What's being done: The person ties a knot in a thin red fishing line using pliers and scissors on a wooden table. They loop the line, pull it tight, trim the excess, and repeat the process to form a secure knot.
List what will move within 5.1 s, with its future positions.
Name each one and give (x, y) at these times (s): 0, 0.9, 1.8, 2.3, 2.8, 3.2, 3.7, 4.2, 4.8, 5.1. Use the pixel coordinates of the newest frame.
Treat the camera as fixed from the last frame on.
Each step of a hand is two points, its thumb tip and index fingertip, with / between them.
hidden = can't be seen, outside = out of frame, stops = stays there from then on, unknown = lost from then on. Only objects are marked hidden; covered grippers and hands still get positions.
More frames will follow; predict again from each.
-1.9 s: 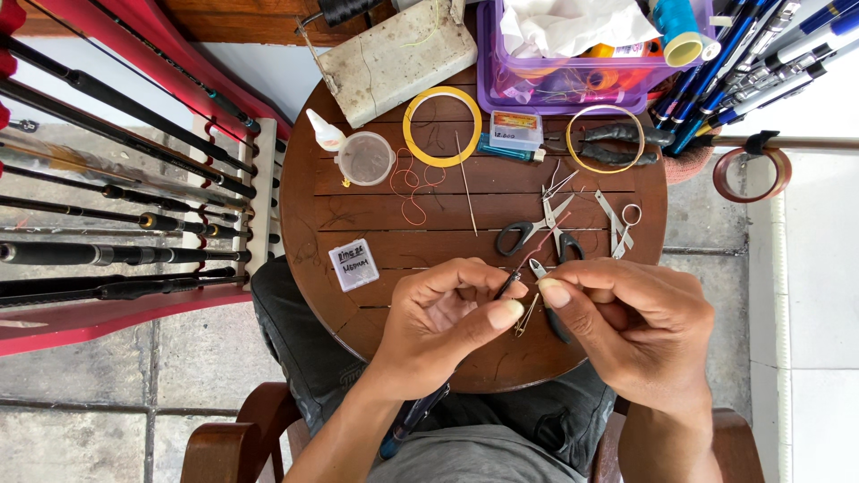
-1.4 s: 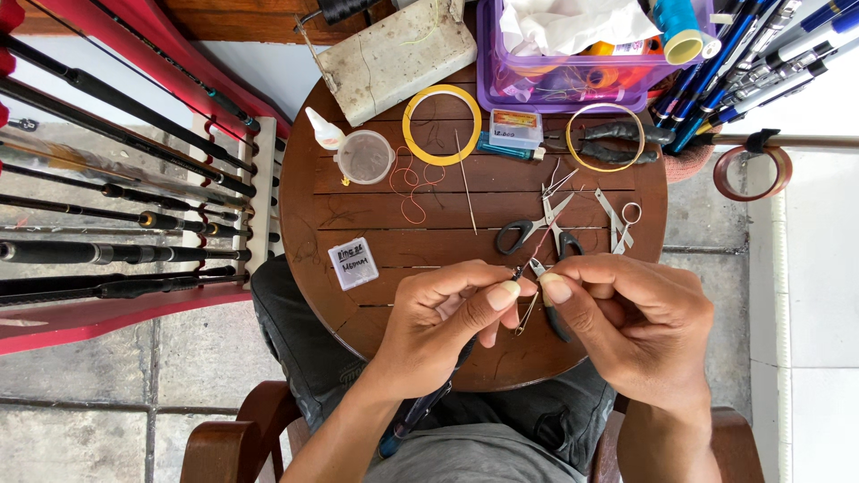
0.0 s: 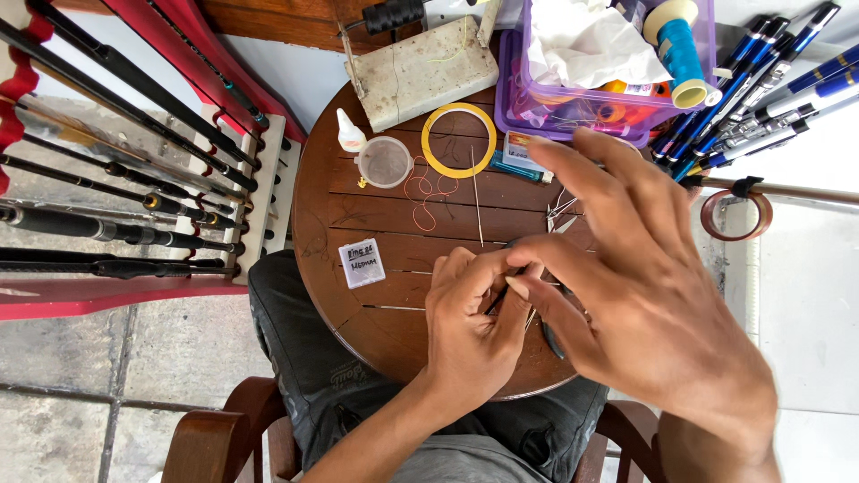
dark blue telescopic fishing rod with red tip line: (494, 303) (470, 287) (427, 338) (431, 393) (492, 295) (491, 301) (488, 298) (489, 298) (482, 295) (485, 264)
metal nail clipper: (530, 319) (530, 319) (525, 318) (595, 281) (597, 268) (588, 272) (607, 282) (559, 279) (549, 279) (562, 271)
left hand: (526, 273)/(533, 266) (501, 265)/(507, 263) (455, 266)/(457, 257) (510, 261)/(508, 258) (531, 268)/(524, 259) (529, 275)/(522, 270) (532, 269)/(524, 265) (525, 274)/(524, 269) (518, 272)/(515, 266) (507, 268)/(508, 263)
right hand: (522, 284)/(522, 256) (494, 238)/(511, 255) (509, 317)/(535, 313) (595, 280)/(591, 285) (591, 292)/(622, 251) (524, 273)/(542, 221) (551, 275)/(556, 247) (529, 281)/(499, 252) (542, 268)/(506, 258) (511, 260)/(493, 255)

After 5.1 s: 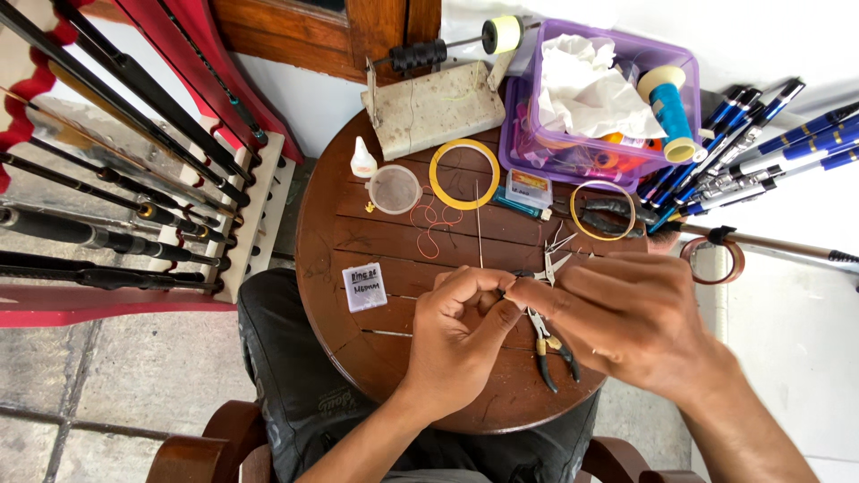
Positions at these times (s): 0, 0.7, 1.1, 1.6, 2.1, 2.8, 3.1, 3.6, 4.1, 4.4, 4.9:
dark blue telescopic fishing rod with red tip line: (498, 294) (498, 288) (500, 290) (525, 291) (524, 298) (520, 298) (520, 299) (517, 299) (516, 296) (436, 428) (453, 429)
metal nail clipper: (584, 305) (625, 287) (653, 275) (609, 300) (582, 311) (577, 311) (576, 312) (569, 313) (582, 312) (553, 345) (536, 361)
left hand: (520, 299)/(520, 294) (515, 297)/(517, 291) (521, 298)/(517, 297) (543, 299)/(536, 300) (542, 303)/(537, 297) (540, 303)/(536, 296) (540, 303)/(536, 296) (536, 302)/(533, 295) (534, 301)/(533, 293) (525, 294)/(520, 294) (542, 306)/(535, 302)
right hand: (531, 292)/(514, 286) (527, 296)/(517, 285) (583, 314)/(668, 270) (605, 332)/(673, 264) (562, 351)/(615, 318) (564, 349)/(609, 313) (564, 348)/(608, 315) (562, 349)/(604, 318) (572, 341)/(608, 316) (536, 345)/(542, 301) (553, 316)/(552, 303)

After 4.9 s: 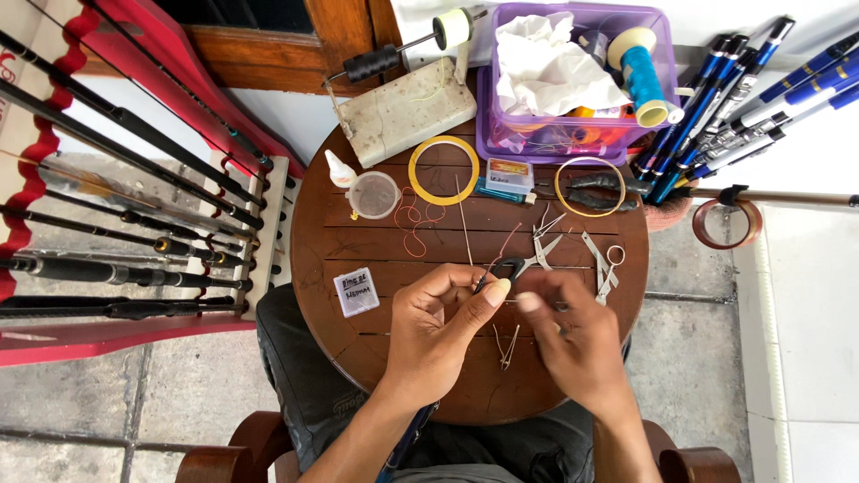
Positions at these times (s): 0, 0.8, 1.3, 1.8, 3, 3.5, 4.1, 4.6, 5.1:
dark blue telescopic fishing rod with red tip line: (420, 419) (430, 402) (437, 393) (443, 394) (447, 402) stops
left hand: (499, 291)/(496, 288) (492, 298)/(481, 275) (500, 300)/(494, 298) (498, 304)/(508, 291) (506, 317)/(500, 306) (499, 311)/(513, 305) (502, 313)/(519, 308) (516, 322)/(503, 314) (512, 317)/(514, 315)
right hand: (525, 299)/(526, 287) (537, 298)/(539, 301) (559, 302)/(560, 302) (578, 301)/(579, 304) (580, 310)/(579, 313) (576, 306)/(576, 312) (561, 307)/(564, 313) (566, 308)/(568, 316) (563, 303)/(562, 311)

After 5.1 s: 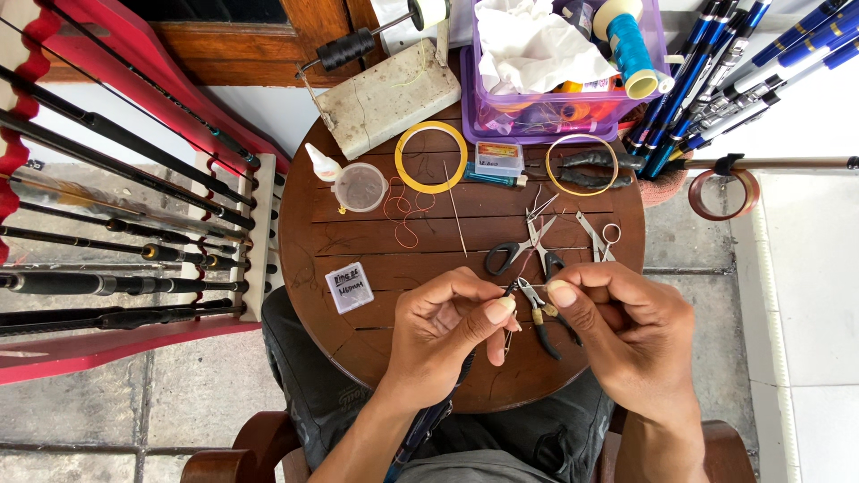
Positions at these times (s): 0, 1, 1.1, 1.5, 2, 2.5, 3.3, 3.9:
dark blue telescopic fishing rod with red tip line: (443, 402) (434, 415) (433, 416) (438, 412) (438, 413) (434, 416) (430, 421) (458, 344)
left hand: (503, 306)/(505, 304) (503, 310)/(503, 302) (500, 311)/(504, 309) (495, 310)/(513, 308) (492, 308)/(512, 309) (508, 315)/(491, 310) (513, 320)/(501, 304) (501, 306)/(497, 281)
right hand: (556, 288)/(555, 296) (544, 336)/(535, 334) (556, 332)/(557, 313) (558, 312)/(563, 308) (561, 313)/(569, 304) (564, 303)/(568, 301) (550, 304)/(556, 303) (543, 322)/(546, 306)

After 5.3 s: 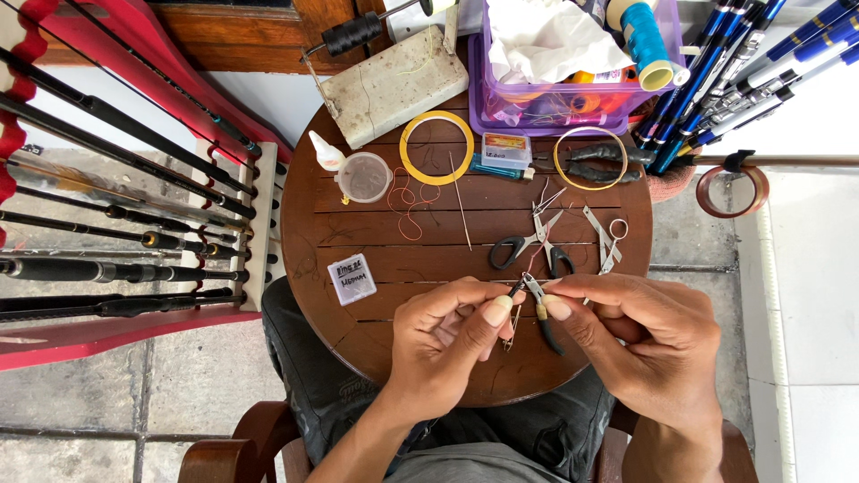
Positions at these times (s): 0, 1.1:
left hand: (500, 310)/(518, 295) (500, 322)/(498, 291)
right hand: (547, 304)/(553, 285) (534, 323)/(529, 310)

